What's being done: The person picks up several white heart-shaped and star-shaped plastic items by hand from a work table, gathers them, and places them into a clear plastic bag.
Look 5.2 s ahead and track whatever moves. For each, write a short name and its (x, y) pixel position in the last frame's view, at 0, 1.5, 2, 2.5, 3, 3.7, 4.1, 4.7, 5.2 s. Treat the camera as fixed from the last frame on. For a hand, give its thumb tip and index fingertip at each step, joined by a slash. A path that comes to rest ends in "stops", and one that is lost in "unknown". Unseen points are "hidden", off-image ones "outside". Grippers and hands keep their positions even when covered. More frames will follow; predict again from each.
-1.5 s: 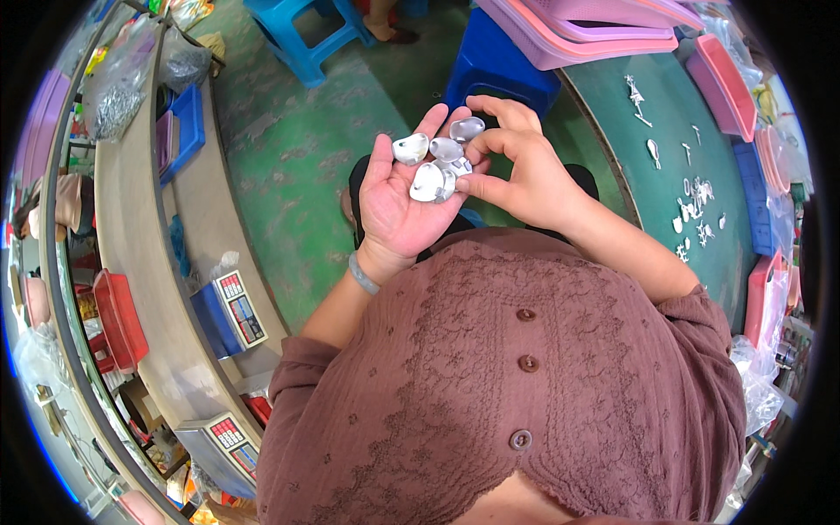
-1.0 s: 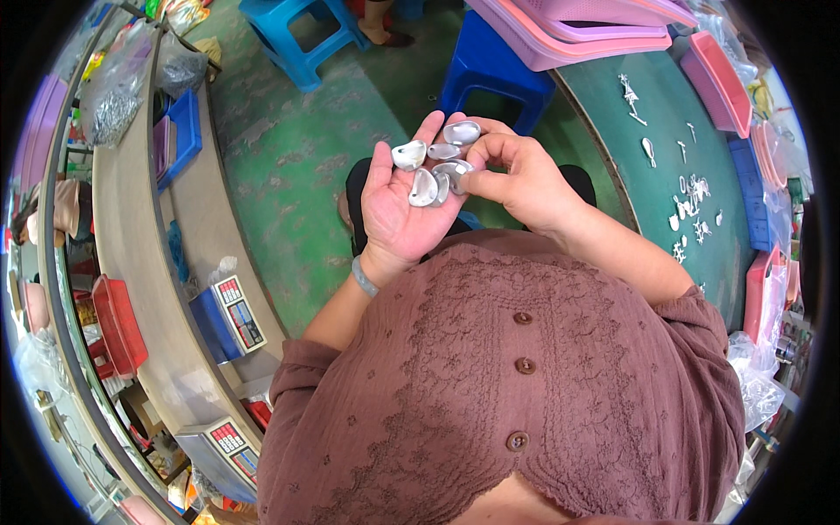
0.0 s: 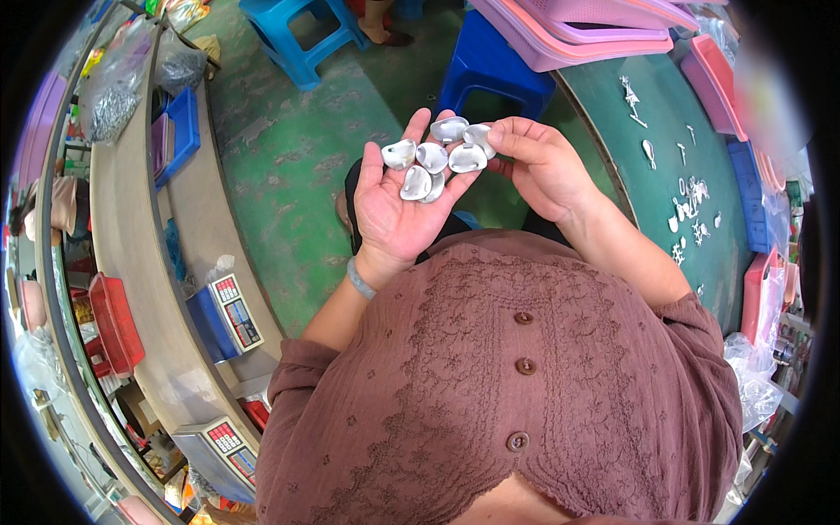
bunch of silvery-white shell-shaped pieces: hidden (613, 197) (627, 183) (618, 182) (580, 172) (503, 158) (332, 108) (193, 24) outside
single silvery-white shell-shaped piece: hidden (717, 206) (700, 193) (702, 188) (715, 183) (638, 143) (455, 100) (278, 21) outside
right hand: (493, 130)/(488, 133) (653, 229)/(652, 221) (688, 200)/(688, 195) (691, 200)/(692, 192) (709, 189)/(704, 187) (639, 134)/(629, 135) (476, 109)/(461, 101) (307, 31)/(310, 31) outside

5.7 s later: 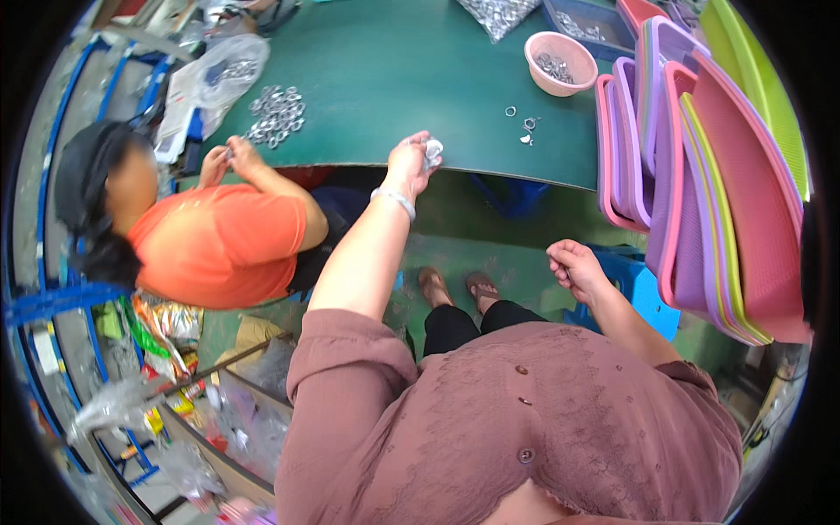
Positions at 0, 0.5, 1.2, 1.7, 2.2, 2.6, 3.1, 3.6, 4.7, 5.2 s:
bunch of silvery-white shell-shaped pieces: (432, 154) (432, 122) (431, 123) (428, 127) (425, 125) (427, 125) (423, 121) (432, 120) stops
single silvery-white shell-shaped piece: hidden hidden hidden hidden hidden hidden hidden (451, 145) (454, 166) (449, 173)
left hand: (427, 148)/(428, 135) (401, 124)/(392, 109) (419, 137)/(408, 121) (409, 151)/(400, 134) (402, 170)/(396, 154) (403, 170)/(397, 154) (404, 168)/(400, 150) (434, 198)/(432, 180) (427, 169)/(443, 166) (430, 176)/(439, 171)
right hand: (551, 250)/(552, 253) (485, 165)/(484, 167) (456, 137)/(459, 123) (456, 137)/(449, 125) (447, 133)/(433, 124) (437, 151)/(424, 141) (438, 132)/(431, 126) (455, 112)/(431, 119) (471, 161)/(468, 166) (466, 169)/(463, 174)

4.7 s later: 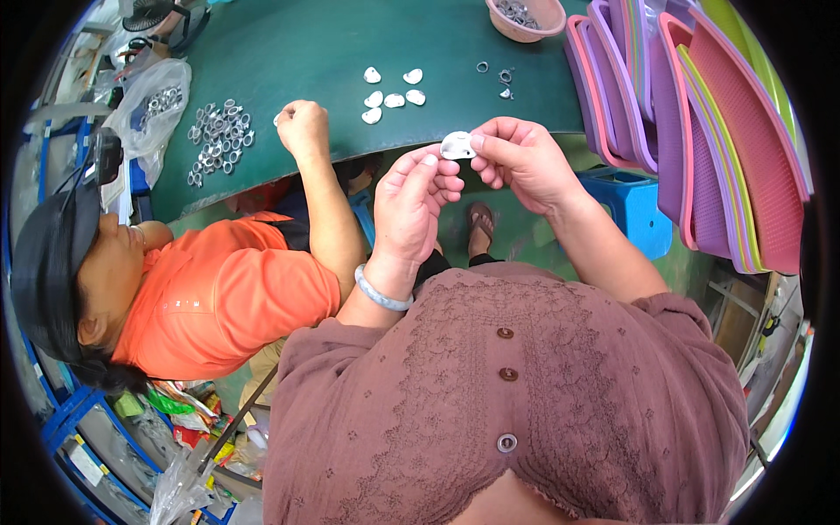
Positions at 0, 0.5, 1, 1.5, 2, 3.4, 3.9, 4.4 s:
single silvery-white shell-shaped piece: (457, 146) (455, 156) (471, 150) (475, 147) (478, 167) (472, 170) (470, 176) (472, 170)
left hand: (427, 156)/(443, 148) (433, 164)/(440, 154) (471, 170)/(468, 150) (466, 158)/(465, 148) (466, 167)/(467, 164) (457, 168)/(461, 164) (458, 172)/(458, 168) (459, 166)/(462, 161)
right hand: (477, 138)/(472, 143) (474, 148)/(470, 153) (480, 145)/(470, 149) (484, 152)/(476, 152) (488, 167)/(482, 169) (486, 173)/(482, 176) (484, 179)/(481, 182) (488, 172)/(483, 175)

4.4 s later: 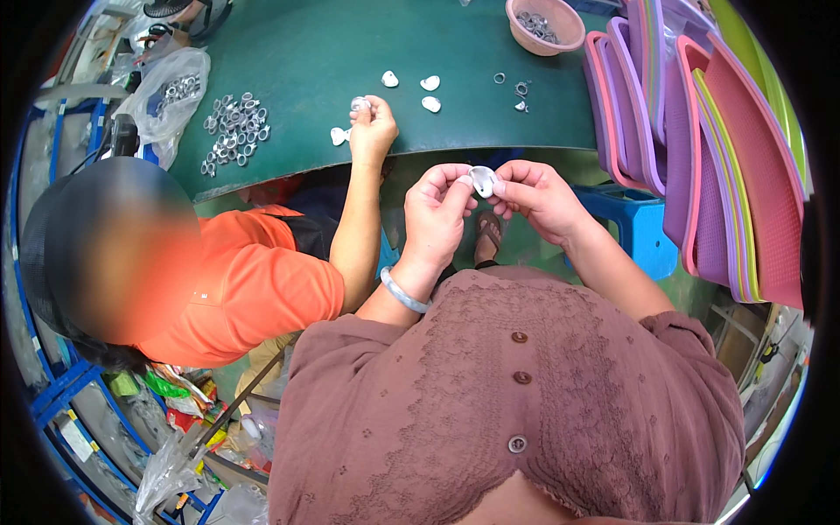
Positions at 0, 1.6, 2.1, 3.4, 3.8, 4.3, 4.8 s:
single silvery-white shell-shaped piece: (482, 181) (478, 190) (471, 183) (417, 83) (406, 76) hidden hidden
left hand: (469, 177)/(472, 172) (463, 183)/(468, 183) (454, 180)/(459, 177) (440, 235)/(446, 233) stops

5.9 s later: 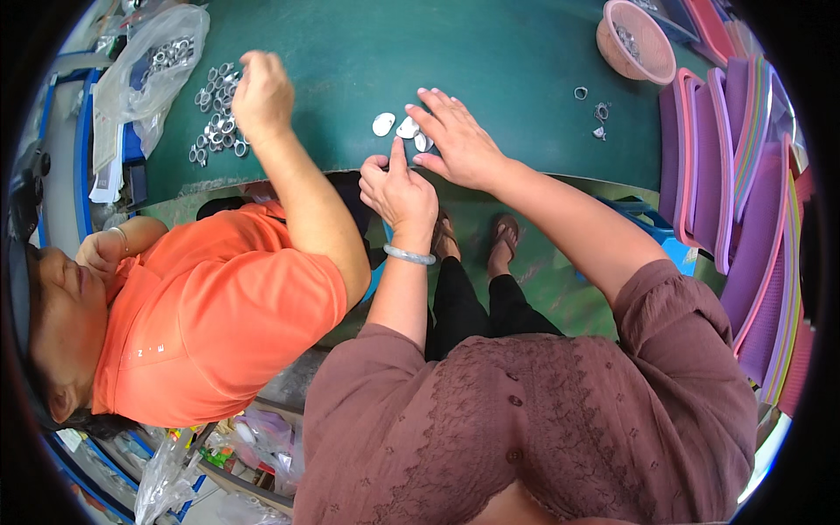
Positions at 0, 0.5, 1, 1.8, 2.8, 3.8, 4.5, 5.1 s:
bunch of silvery-white shell-shaped pieces: (407, 130) (401, 124) (421, 165) (524, 225) (664, 366) (752, 315) (767, 317) (782, 242)
left hand: (404, 171)/(395, 145) (412, 173)/(438, 166) (409, 157)/(424, 144) (454, 146)/(493, 136) (630, 279)/(630, 289) (719, 260)/(720, 256) (726, 257)/(729, 254) (743, 213)/(746, 216)
right hand: (422, 156)/(413, 108) (402, 152)/(400, 140) (412, 179)/(410, 168) (594, 125)/(554, 123) (637, 343)/(635, 345) (664, 338)/(660, 339) (732, 252)/(730, 251) unknown

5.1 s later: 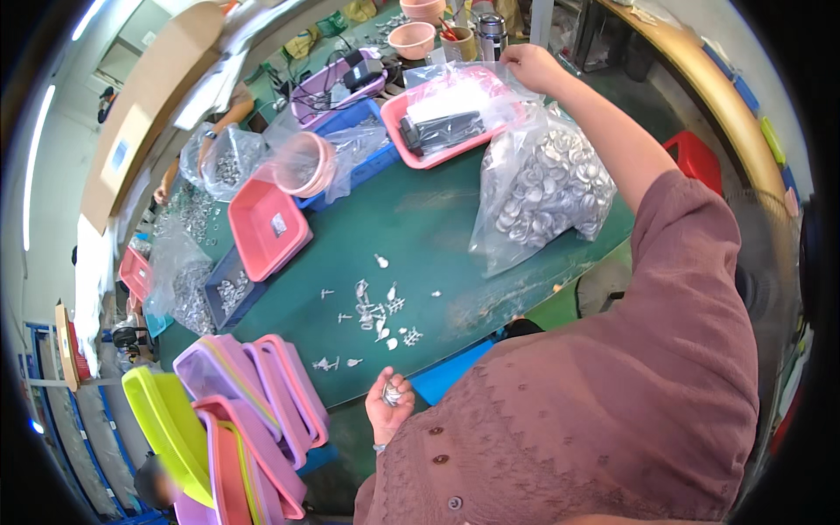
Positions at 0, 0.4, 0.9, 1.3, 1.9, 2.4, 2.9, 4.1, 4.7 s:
bunch of silvery-white shell-shaped pieces: (391, 394) (394, 353) (408, 346) (414, 348) (419, 352) (410, 348) (408, 351) (414, 351) (417, 351)
left hand: (380, 375)/(387, 375) (380, 337)/(387, 329) (395, 329)/(402, 322) (402, 330)/(408, 324) (407, 334)/(415, 328) (398, 329)/(404, 325) (398, 331)/(406, 326) (403, 334)/(410, 330) (406, 333)/(413, 329)
right hand: (507, 65)/(503, 63) (514, 96)/(510, 95) (508, 71)/(497, 74) (456, 143)/(456, 144) (452, 151)/(454, 151) (450, 159)/(450, 161) (453, 154)/(449, 156) (457, 152)/(451, 154) (454, 140)/(451, 138)

